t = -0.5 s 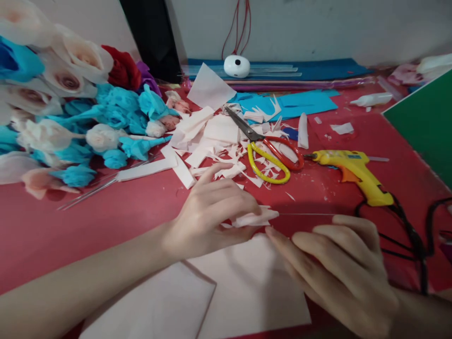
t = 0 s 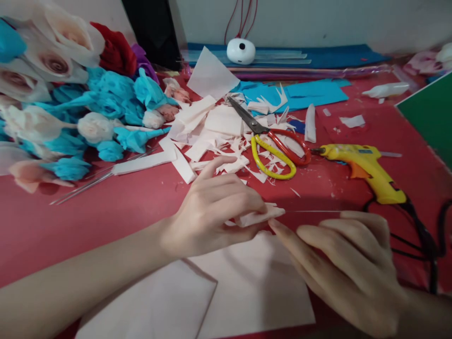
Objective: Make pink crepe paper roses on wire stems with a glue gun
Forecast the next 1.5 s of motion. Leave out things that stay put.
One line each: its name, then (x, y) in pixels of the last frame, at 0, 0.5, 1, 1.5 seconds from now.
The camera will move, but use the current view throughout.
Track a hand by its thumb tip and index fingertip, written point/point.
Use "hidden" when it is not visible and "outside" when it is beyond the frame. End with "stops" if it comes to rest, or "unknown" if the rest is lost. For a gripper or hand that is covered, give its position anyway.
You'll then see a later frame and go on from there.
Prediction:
left hand: (272, 221)/(265, 214) (270, 221)/(268, 216) (263, 222)/(265, 217) (266, 221)/(265, 217)
right hand: (290, 236)/(274, 225) (298, 240)/(283, 229) (319, 237)/(296, 234) (310, 229)/(289, 218)

